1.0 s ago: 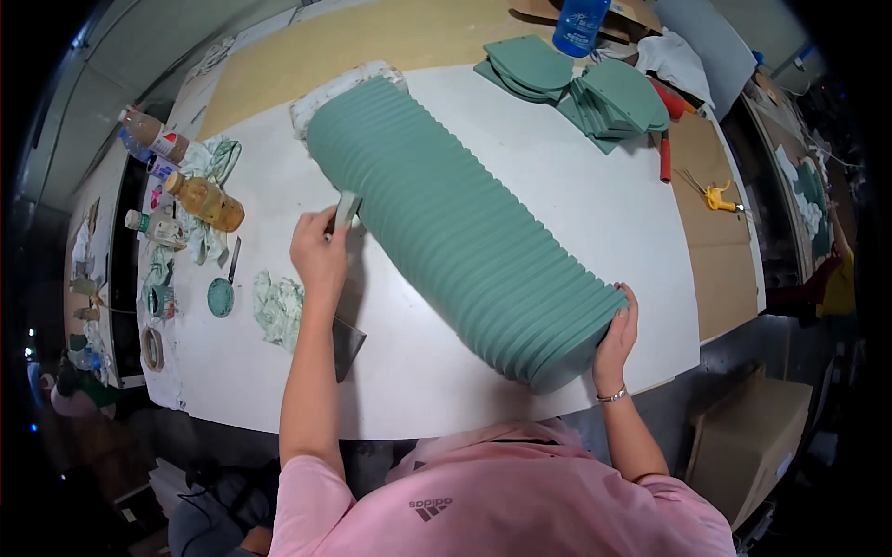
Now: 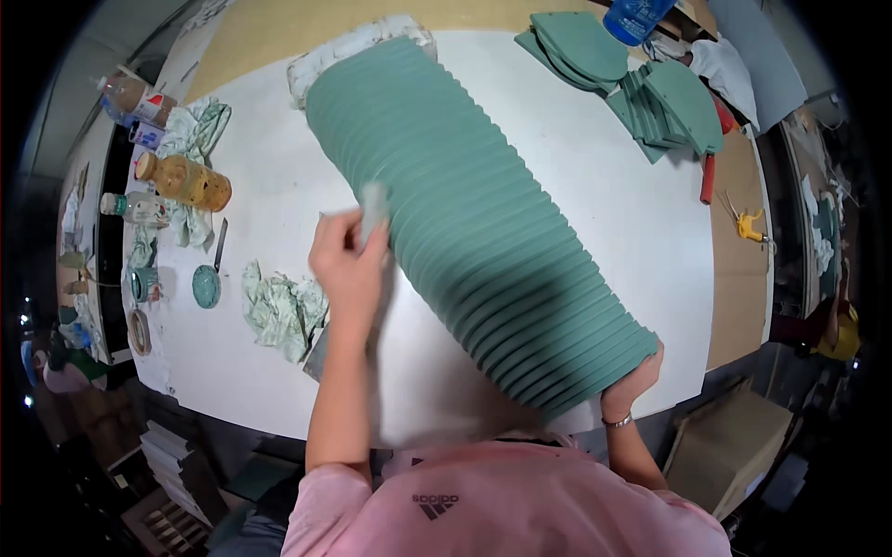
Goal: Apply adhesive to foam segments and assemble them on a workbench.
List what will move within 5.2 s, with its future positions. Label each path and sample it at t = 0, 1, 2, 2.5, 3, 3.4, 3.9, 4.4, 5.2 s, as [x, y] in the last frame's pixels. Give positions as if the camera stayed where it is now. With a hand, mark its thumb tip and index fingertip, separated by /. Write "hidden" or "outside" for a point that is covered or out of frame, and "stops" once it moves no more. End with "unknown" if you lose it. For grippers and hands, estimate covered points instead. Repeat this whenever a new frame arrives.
long stack of green arched panels: [471, 230] [473, 227] [476, 231] [476, 231] [479, 237] [480, 238] [484, 241] [485, 247] [489, 261]
small gray sanding block: [374, 209] [410, 176] [387, 223] [388, 278] [408, 243] [435, 232] [402, 274] [416, 302] [431, 291]
left hand: [384, 222]/[368, 215] [407, 192]/[398, 169] [397, 242]/[383, 238] [405, 280]/[390, 285] [420, 267]/[400, 270] [427, 261]/[412, 242] [402, 286]/[392, 265] [424, 317]/[412, 306] [434, 310]/[434, 286]

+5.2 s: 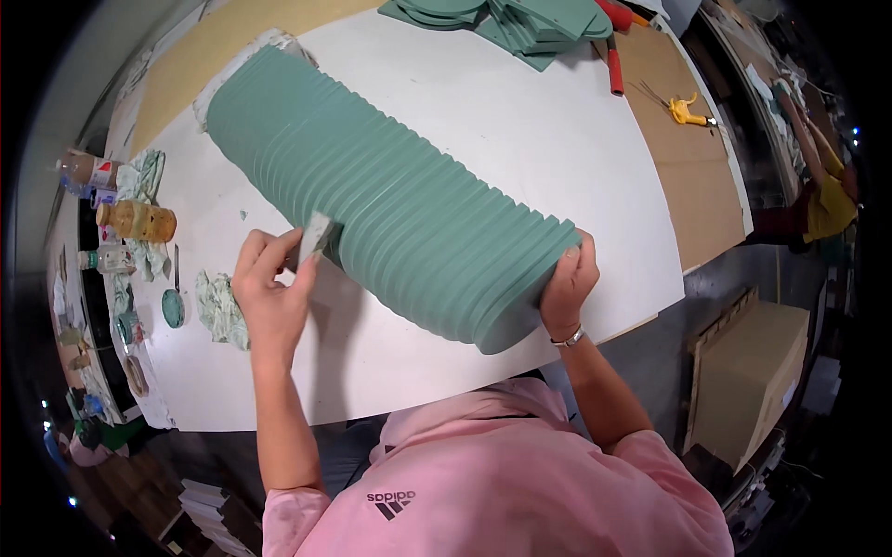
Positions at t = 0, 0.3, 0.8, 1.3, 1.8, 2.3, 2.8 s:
small gray sanding block: [315, 237] [335, 267] [409, 138] [397, 155] [316, 238] [306, 261] [275, 236]
left hand: [324, 254]/[316, 231] [336, 278]/[327, 253] [394, 154]/[393, 134] [385, 170]/[381, 147] [320, 255]/[307, 247] [309, 261]/[300, 262] [275, 241]/[270, 238]
right hand: [571, 249]/[561, 232] [568, 249]/[561, 233] [560, 251]/[557, 234] [546, 253]/[554, 240] [541, 247]/[552, 235] [537, 245]/[547, 236] [549, 254]/[556, 241]

